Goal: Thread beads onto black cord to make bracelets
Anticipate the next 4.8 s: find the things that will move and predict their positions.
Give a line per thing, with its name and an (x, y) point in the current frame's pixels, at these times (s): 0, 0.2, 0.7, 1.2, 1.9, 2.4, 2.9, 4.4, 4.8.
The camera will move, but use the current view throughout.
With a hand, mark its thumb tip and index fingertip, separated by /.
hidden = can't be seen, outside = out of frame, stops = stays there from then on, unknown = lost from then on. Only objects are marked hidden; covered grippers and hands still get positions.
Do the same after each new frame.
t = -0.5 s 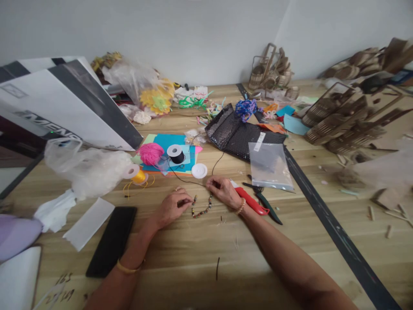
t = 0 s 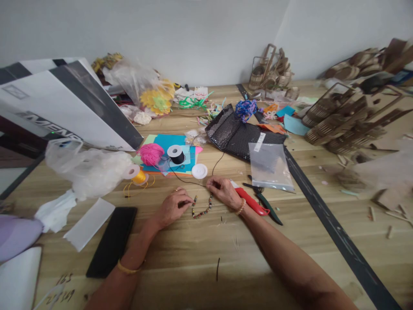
left hand: (192, 202)/(194, 206) (192, 201)/(195, 204) (192, 201)/(196, 202) (182, 191)/(186, 188) (180, 207)/(184, 207) (183, 199)/(183, 199) (187, 200)/(188, 199) (190, 203)/(189, 202) (190, 203)/(189, 202)
right hand: (209, 187)/(208, 189) (209, 187)/(208, 189) (209, 187)/(208, 189) (208, 185)/(208, 188) (198, 195)/(200, 199) (201, 190)/(202, 194) (194, 200)/(197, 204) (189, 207)/(193, 209) (190, 207)/(193, 209)

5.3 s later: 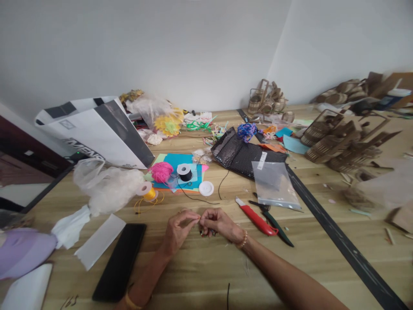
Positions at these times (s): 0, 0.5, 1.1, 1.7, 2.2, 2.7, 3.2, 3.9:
right hand: (199, 222)/(202, 226) (199, 221)/(202, 225) (198, 223)/(201, 226) (202, 218)/(201, 216) (203, 227)/(198, 218) (204, 223)/(201, 217) (201, 223)/(202, 223) (207, 208)/(209, 212)

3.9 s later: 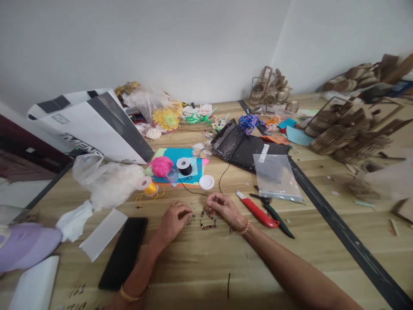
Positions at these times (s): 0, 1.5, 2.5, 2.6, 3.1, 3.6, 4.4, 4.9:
left hand: (191, 212)/(193, 214) (192, 217)/(195, 218) (193, 212)/(194, 214) (193, 212)/(194, 213) (196, 212)/(197, 211) (196, 213)/(200, 211) (199, 214)/(200, 214) (200, 216)/(201, 217)
right hand: (206, 202)/(209, 206) (209, 198)/(211, 201) (209, 198)/(211, 202) (208, 199)/(211, 202) (201, 216)/(205, 219) stops

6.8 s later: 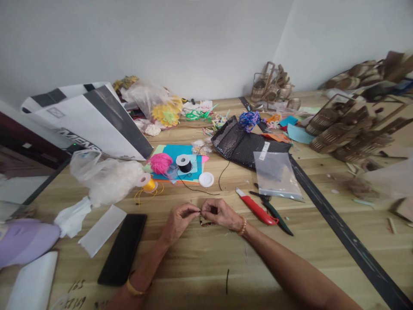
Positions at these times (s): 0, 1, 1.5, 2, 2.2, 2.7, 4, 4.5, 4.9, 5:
beaded bracelet strand: (205, 223) (207, 222) (209, 225) (210, 226) (209, 227) (209, 224) (206, 218) (207, 217) stops
left hand: (200, 213)/(200, 213) (200, 213)/(199, 216) (207, 206)/(205, 210) (208, 200)/(207, 204) (210, 200)/(209, 204) (204, 203)/(203, 205) (207, 196)/(205, 199) (210, 201)/(210, 202) (206, 198)/(205, 202) (204, 196)/(203, 199)
right hand: (202, 216)/(204, 217) (203, 209)/(205, 209) (209, 205)/(207, 202) (210, 207)/(209, 203) (209, 205)/(209, 205) (213, 194)/(215, 197) (210, 199)/(211, 200) (215, 192)/(216, 194) (214, 194)/(214, 196) (211, 197)/(212, 198)

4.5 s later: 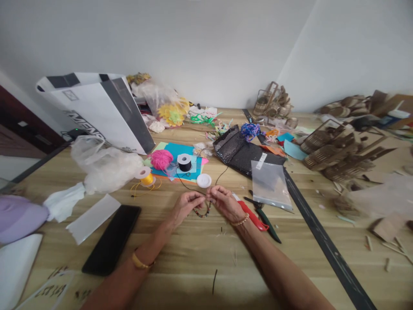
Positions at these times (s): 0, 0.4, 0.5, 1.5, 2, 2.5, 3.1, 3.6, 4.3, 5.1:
beaded bracelet strand: (202, 214) (202, 212) (202, 211) (202, 208) (203, 208) (205, 201) (201, 204) stops
left hand: (207, 199)/(206, 201) (203, 196)/(201, 200) (202, 194)/(200, 198) (204, 198)/(205, 202) (204, 199)/(204, 202) (205, 199)/(204, 201) (203, 196)/(204, 197) (207, 200)/(205, 203) (207, 199)/(205, 201) (202, 192)/(200, 198)
right hand: (213, 192)/(213, 194) (212, 194)/(211, 195) (209, 196)/(209, 198) (206, 197)/(205, 198) (206, 195)/(207, 199) (214, 189)/(214, 192) (211, 191)/(211, 194) (207, 196)/(207, 198) stops

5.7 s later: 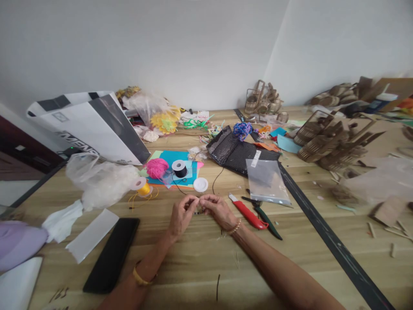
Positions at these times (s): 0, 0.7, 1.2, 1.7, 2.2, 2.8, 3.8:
right hand: (200, 202)/(199, 203) (201, 203)/(201, 201) (202, 201)/(202, 201) (202, 200)/(202, 202) (204, 197)/(205, 200) (208, 194)/(208, 197) (204, 200)/(204, 202)

